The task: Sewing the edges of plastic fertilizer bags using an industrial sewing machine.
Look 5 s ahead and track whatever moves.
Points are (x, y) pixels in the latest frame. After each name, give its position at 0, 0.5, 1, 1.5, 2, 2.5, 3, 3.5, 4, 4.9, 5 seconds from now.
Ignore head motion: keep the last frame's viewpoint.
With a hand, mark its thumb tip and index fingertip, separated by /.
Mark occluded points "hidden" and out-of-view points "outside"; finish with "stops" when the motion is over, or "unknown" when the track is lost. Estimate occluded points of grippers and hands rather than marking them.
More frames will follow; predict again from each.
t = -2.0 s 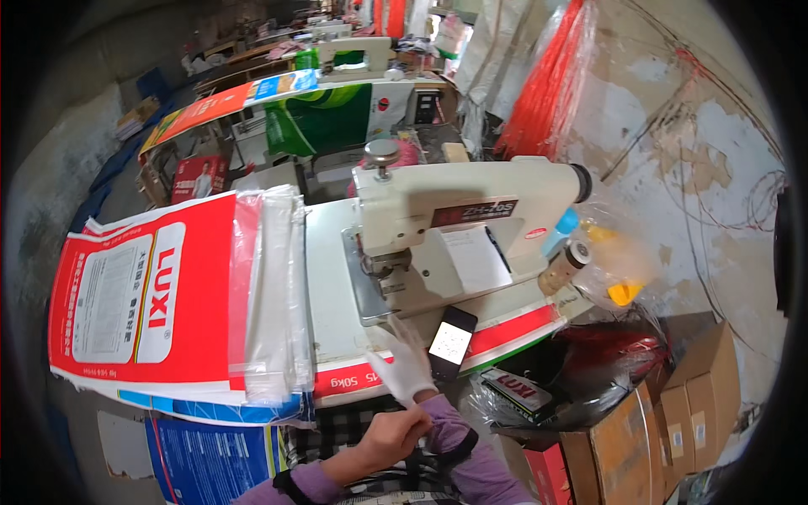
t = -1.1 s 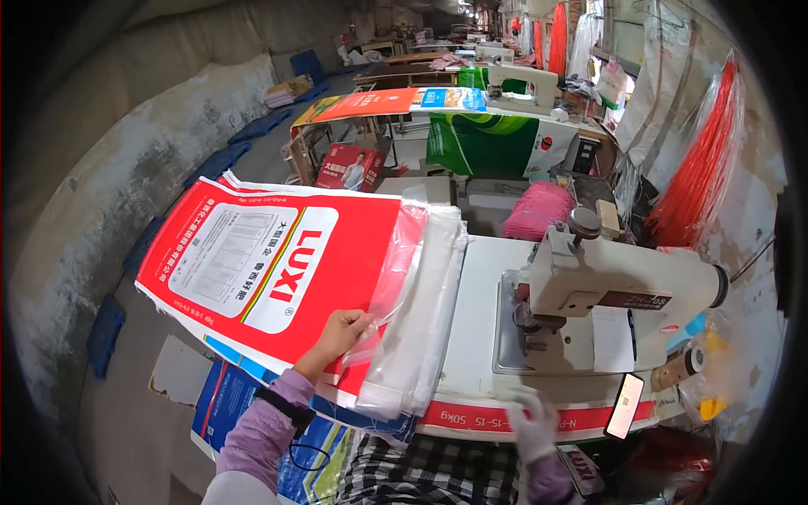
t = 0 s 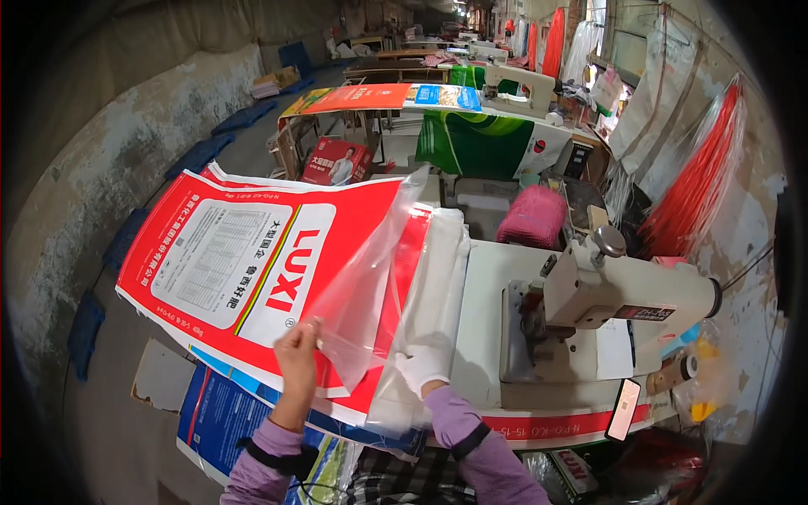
red LUXI fertilizer bag: (268, 263) (269, 271) (264, 305) (274, 344) (267, 349) (217, 326) (416, 360) (417, 349) (426, 350) (439, 326) (437, 317)
left hand: (318, 326)/(327, 331) (337, 360)/(332, 352) (303, 442)/(295, 442) (252, 502)/(257, 497) (246, 499)/(245, 496) (97, 305)/(91, 288) (484, 309)/(491, 309) (487, 310)/(496, 311) (483, 318)/(500, 321) (479, 438)/(485, 424) (449, 426)/(454, 422)
right hand: (393, 357)/(403, 358) (347, 370)/(352, 365) (343, 423)/(343, 413) (463, 338)/(496, 317) (444, 331)/(446, 329) (289, 470)/(287, 460) (513, 486)/(515, 472) (492, 496)/(493, 484) (503, 495)/(495, 493) (498, 472)/(499, 458) (503, 456)/(503, 444)

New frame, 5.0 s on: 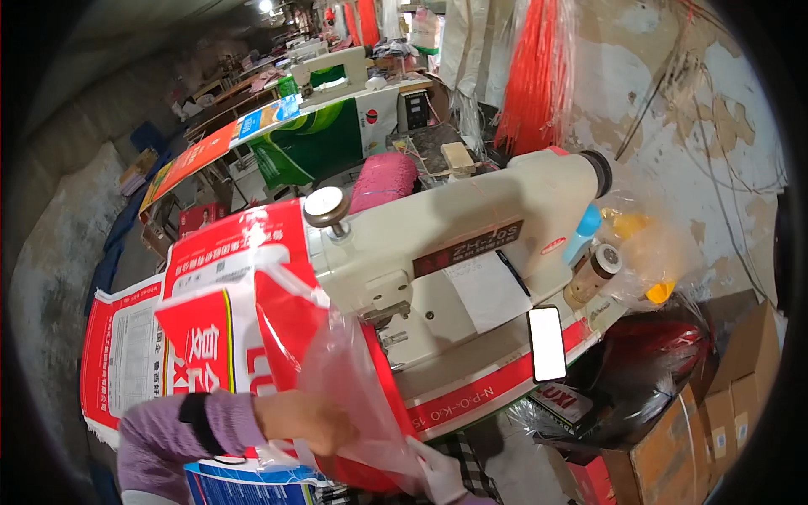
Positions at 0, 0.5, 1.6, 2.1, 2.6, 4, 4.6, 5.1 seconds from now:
red LUXI fertilizer bag: (271, 347) (243, 337) (264, 384) (269, 359) (238, 341) (237, 379) (229, 353) (208, 256)
left hand: (329, 445)/(339, 438) (343, 467)/(338, 482) outside/(373, 500) (315, 432)/(306, 405) (406, 482)/(399, 467) outside/(378, 504) (401, 488)/(411, 474) (59, 216)/(62, 209)
right hand: (415, 453)/(412, 439) (349, 412)/(344, 401) (388, 481)/(388, 457) (383, 474)/(387, 437) (388, 414)/(385, 396) (374, 436)/(392, 398) (359, 366)/(365, 337) (327, 390)/(340, 373)

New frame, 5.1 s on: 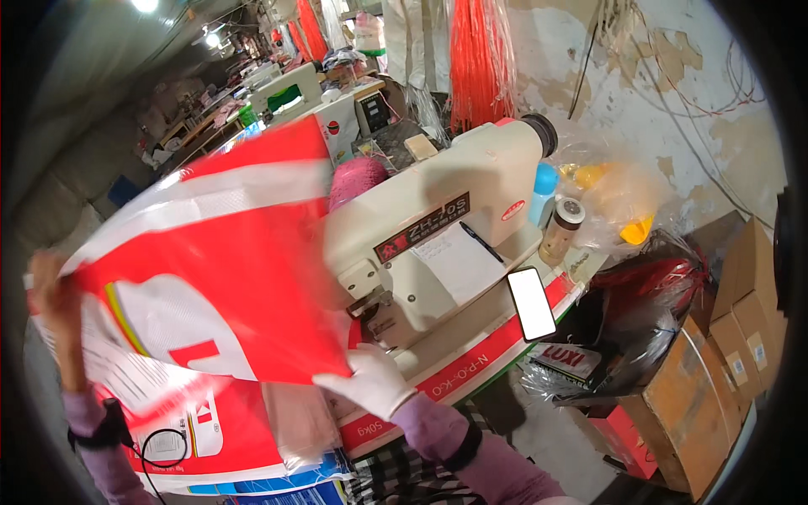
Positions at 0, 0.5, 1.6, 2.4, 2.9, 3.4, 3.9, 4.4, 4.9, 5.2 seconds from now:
red LUXI fertilizer bag: (202, 284) (231, 396) (277, 433) (232, 379) (216, 406) (226, 437) outside outside outside outside
left hand: (64, 278)/(65, 272) (396, 475)/(432, 455) outside/(371, 497) outside outside outside outside outside outside (220, 472)/(199, 457)
right hand: (325, 381)/(334, 365) (362, 488)/(356, 471) (424, 456)/(428, 458) (329, 479)/(327, 470) (320, 459)/(314, 453) (305, 415)/(292, 406) (362, 475)/(357, 470) (354, 466)/(348, 465) (343, 459)/(326, 447) (301, 460)/(264, 440)

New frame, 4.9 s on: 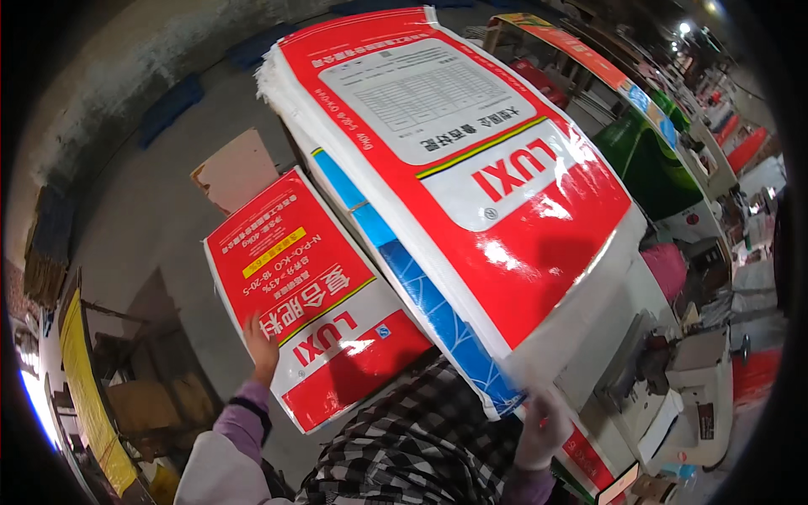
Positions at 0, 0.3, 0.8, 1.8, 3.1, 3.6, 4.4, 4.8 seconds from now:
red LUXI fertilizer bag: (467, 139) (467, 139) (494, 155) (522, 191) (589, 217) (566, 209) (573, 206) (576, 214)
stack of red LUXI bags: (454, 158) (454, 158) (496, 169) (538, 208) (718, 306) stops
left hand: (271, 336)/(257, 311) (396, 209)/(409, 174) (354, 181)/(343, 165) (356, 137)/(341, 116) (576, 342)/(565, 347) (538, 341)/(516, 343) (522, 351)/(524, 349) (542, 345)/(541, 344)
right hand: (516, 407)/(532, 389) (494, 352)/(516, 304) (500, 328)/(503, 314) (513, 392)/(528, 371) (562, 371)/(560, 368) (510, 374)/(514, 358) (603, 478)/(607, 497) (619, 467)/(631, 474)

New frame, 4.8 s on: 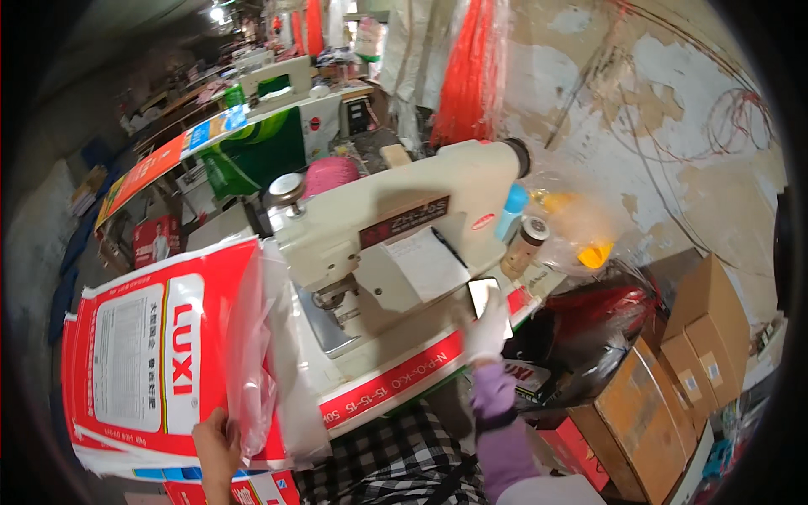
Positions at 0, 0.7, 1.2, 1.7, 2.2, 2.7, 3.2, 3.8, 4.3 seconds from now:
red LUXI fertilizer bag: (164, 353) (162, 405) (163, 403) (149, 423) (233, 374) (257, 368) (262, 354) (214, 335) (223, 332)
left hand: (233, 426)/(229, 429) outside outside unknown
right hand: (445, 324)/(468, 301) (310, 348)/(322, 325) (305, 346)/(311, 348) (227, 467)/(210, 457) (416, 442)/(412, 435) (434, 440)/(424, 430) (416, 449)/(406, 443) (337, 370)/(332, 356) (328, 436)/(326, 413)

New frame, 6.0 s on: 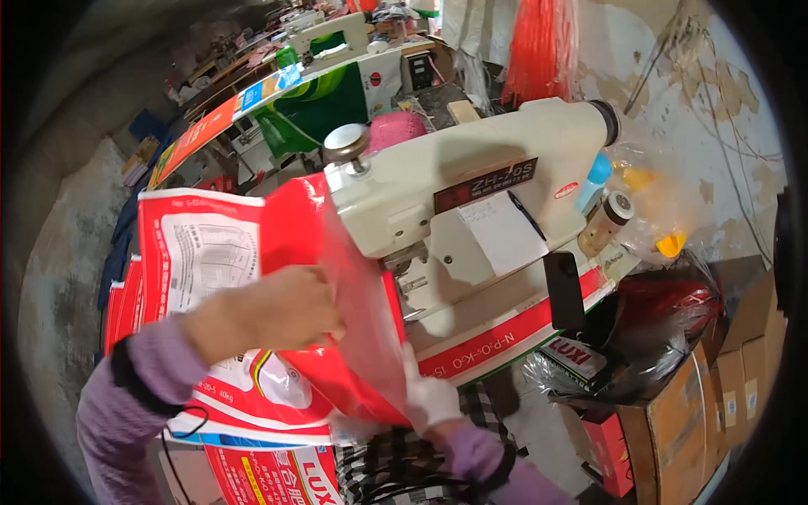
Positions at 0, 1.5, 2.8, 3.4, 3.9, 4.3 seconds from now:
red LUXI fertilizer bag: (278, 290) (238, 369) (230, 314) (198, 374) outside (292, 485)
left hand: (322, 339)/(333, 333) (419, 370)/(427, 342) (196, 417)/(195, 410) (234, 501)/(247, 490) outside outside
right hand: (402, 396)/(415, 345) (398, 448)/(400, 436) (367, 417)/(377, 402) (322, 370)/(313, 330) (329, 472)/(329, 470) (348, 436)/(343, 432)

